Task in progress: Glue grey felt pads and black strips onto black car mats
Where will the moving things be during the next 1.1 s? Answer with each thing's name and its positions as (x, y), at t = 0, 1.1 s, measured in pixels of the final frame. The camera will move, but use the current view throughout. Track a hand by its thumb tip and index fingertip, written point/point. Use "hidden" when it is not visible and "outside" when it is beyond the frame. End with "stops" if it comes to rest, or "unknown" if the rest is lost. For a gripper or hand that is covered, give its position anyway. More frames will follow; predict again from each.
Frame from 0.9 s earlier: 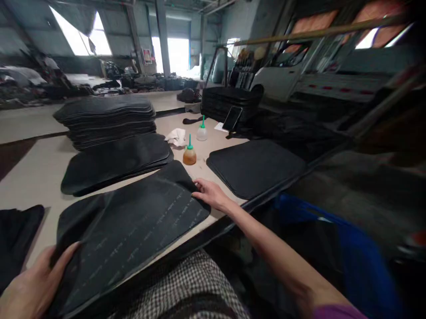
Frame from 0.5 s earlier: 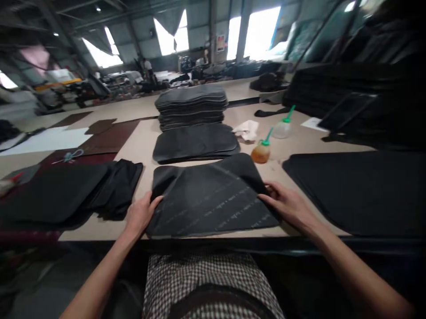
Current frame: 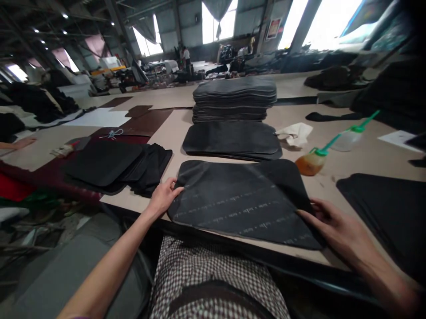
left hand: (182, 188)/(178, 184) (197, 189)/(197, 173)
right hand: (300, 211)/(307, 203) (300, 213)/(290, 203)

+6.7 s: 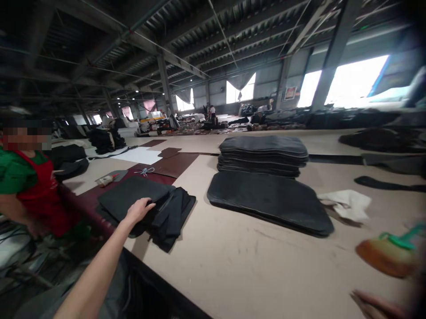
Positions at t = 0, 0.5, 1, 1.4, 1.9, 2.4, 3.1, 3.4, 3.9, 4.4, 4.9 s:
plain black mat: (133, 197) (172, 221) (265, 280) (280, 299) (270, 289) stops
amber glue bottle with green nozzle: (389, 254) (389, 254) (389, 254) (389, 254) (389, 255) (335, 266) (217, 261) (223, 246) (237, 222) (391, 273) outside

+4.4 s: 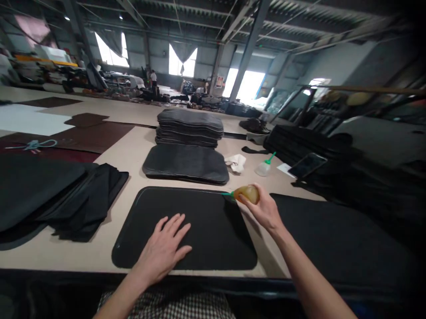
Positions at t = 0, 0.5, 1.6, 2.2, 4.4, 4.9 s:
amber glue bottle with green nozzle: (246, 194) (274, 214) (197, 260) (152, 239) (255, 192) (255, 192)
black fabric sheet: (339, 239) (339, 239) (339, 239) (339, 239) (358, 243) (360, 244)
left hand: (189, 248)/(192, 227) (188, 249)/(193, 227) (125, 225)/(137, 209) (61, 243)/(81, 224) unknown
right hand: (240, 196)/(247, 186) (271, 216)/(275, 205) (195, 267)/(200, 243) (144, 248)/(153, 225) (310, 237)/(303, 231) (318, 234)/(317, 231)

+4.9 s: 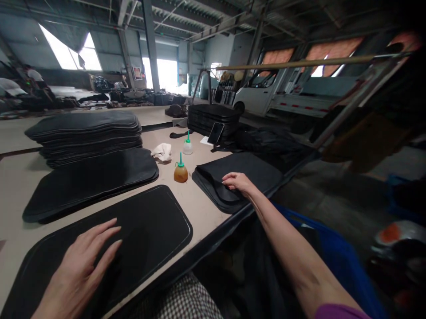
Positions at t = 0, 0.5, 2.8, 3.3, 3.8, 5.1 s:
black fabric sheet: (238, 177) (233, 181) hidden hidden hidden (200, 196)
left hand: (115, 251)/(119, 231) (176, 213)/(177, 205) unknown
right hand: (223, 183)/(223, 180) (210, 197)/(210, 195) unknown

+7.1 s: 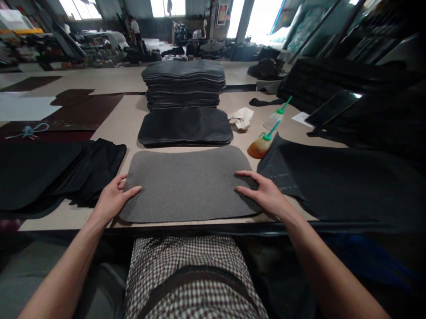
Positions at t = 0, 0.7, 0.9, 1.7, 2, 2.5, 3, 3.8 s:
left hand: (142, 186)/(132, 175) (138, 183)/(131, 171) (140, 188)/(132, 175) (141, 190)/(129, 170) (134, 211)/(138, 200) (132, 223)/(139, 218) (123, 232)/(135, 220) (163, 183)/(162, 167)
right hand: (239, 187)/(237, 174) (236, 192)/(235, 178) (235, 192)/(235, 179) (237, 188)/(240, 172) (236, 193)/(230, 187) (236, 193)/(231, 187) (240, 194)/(231, 187) (203, 178)/(202, 167)

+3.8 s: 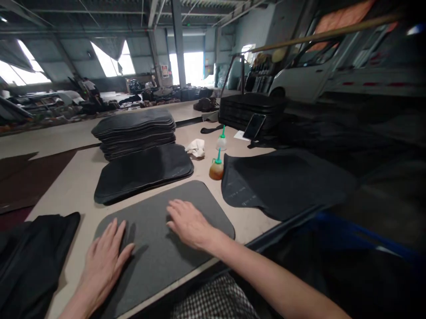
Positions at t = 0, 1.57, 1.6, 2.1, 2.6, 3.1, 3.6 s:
amber glue bottle with green nozzle: (216, 170) (216, 170) (216, 170) (216, 170) (218, 170) (228, 154) (179, 187)
left hand: (129, 247)/(125, 226) (134, 253)/(138, 234) (134, 253)/(138, 234) (136, 248)/(137, 228) (140, 246)/(140, 226) (142, 243)/(136, 224) (142, 248)/(136, 227)
right hand: (169, 226)/(167, 212) (191, 250)/(201, 220) (196, 249)/(205, 220) (217, 191)/(213, 191) (216, 175)/(220, 167) (227, 150)/(223, 150) (177, 187)/(175, 183)

